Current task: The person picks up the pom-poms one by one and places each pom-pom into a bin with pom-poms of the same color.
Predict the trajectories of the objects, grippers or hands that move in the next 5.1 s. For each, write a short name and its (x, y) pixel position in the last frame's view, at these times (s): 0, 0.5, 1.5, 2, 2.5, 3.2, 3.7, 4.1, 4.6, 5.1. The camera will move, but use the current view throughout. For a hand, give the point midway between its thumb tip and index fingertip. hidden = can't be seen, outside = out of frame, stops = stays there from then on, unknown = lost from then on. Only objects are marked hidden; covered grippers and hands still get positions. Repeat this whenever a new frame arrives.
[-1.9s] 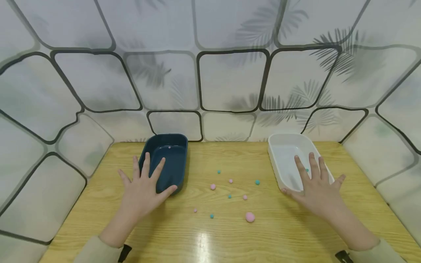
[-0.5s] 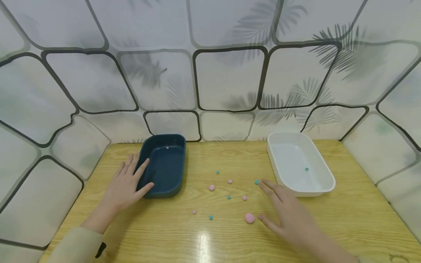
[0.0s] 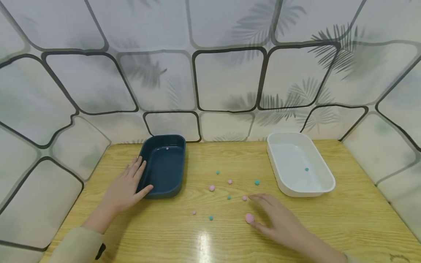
large pink pom-pom: (249, 218) (249, 218) (244, 207) (231, 189) (216, 176) (192, 161) (176, 160) (172, 163) (167, 177) (167, 177)
right hand: (247, 207) (245, 215) (241, 208) (228, 191) (214, 177) (189, 162) (174, 161) (171, 164) (173, 163) (177, 161)

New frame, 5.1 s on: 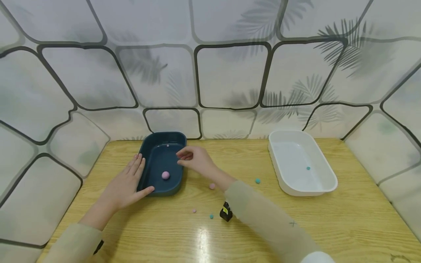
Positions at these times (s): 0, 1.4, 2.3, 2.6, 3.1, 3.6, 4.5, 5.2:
small pink pom-pom: (245, 197) (245, 197) (245, 197) (245, 197) (245, 197) (245, 195) (224, 177) (196, 159)
right hand: (178, 158) (243, 174) (247, 197) (244, 197) (244, 196) (244, 196) (223, 177) (195, 159)

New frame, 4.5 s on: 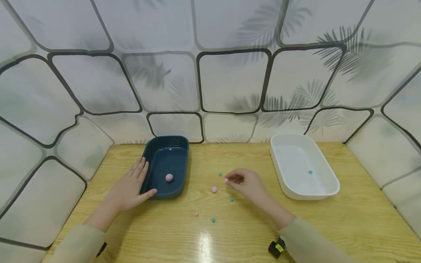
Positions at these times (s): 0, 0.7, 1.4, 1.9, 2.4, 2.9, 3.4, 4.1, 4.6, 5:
small pink pom-pom: (226, 180) (198, 162) (178, 156) (176, 161) (177, 166) (184, 151) stops
right hand: (225, 180) (197, 162) (177, 156) (175, 161) (177, 162) (185, 157) (203, 155) (224, 160) (232, 168) (233, 174)

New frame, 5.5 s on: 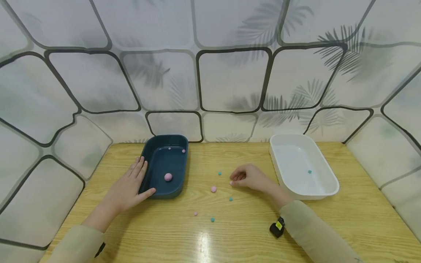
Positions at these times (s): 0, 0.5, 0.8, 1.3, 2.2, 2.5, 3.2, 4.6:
small pink pom-pom: (232, 183) (232, 182) (231, 182) (231, 180) (218, 167) (212, 164) (192, 161) (177, 162)
right hand: (231, 181) (230, 184) (231, 183) (230, 181) (216, 167) (211, 164) (191, 161) (177, 161)

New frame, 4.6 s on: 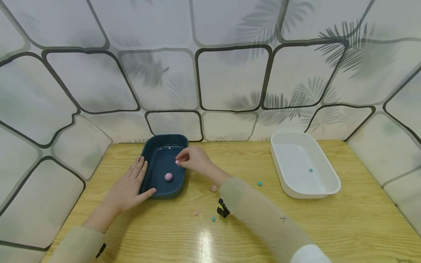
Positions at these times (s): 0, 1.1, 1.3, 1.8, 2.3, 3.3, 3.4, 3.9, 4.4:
right hand: (177, 161) (187, 160) (193, 161) (202, 166) (209, 174) (212, 186) stops

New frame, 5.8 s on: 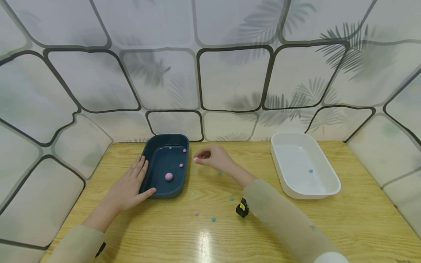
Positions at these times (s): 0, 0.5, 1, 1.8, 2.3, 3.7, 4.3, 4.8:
medium pink pom-pom: (196, 160) (186, 157) (178, 157) (176, 160) (176, 171) stops
right hand: (194, 159) (185, 156) (176, 156) (175, 159) (177, 159) (189, 173) (193, 185) (194, 199)

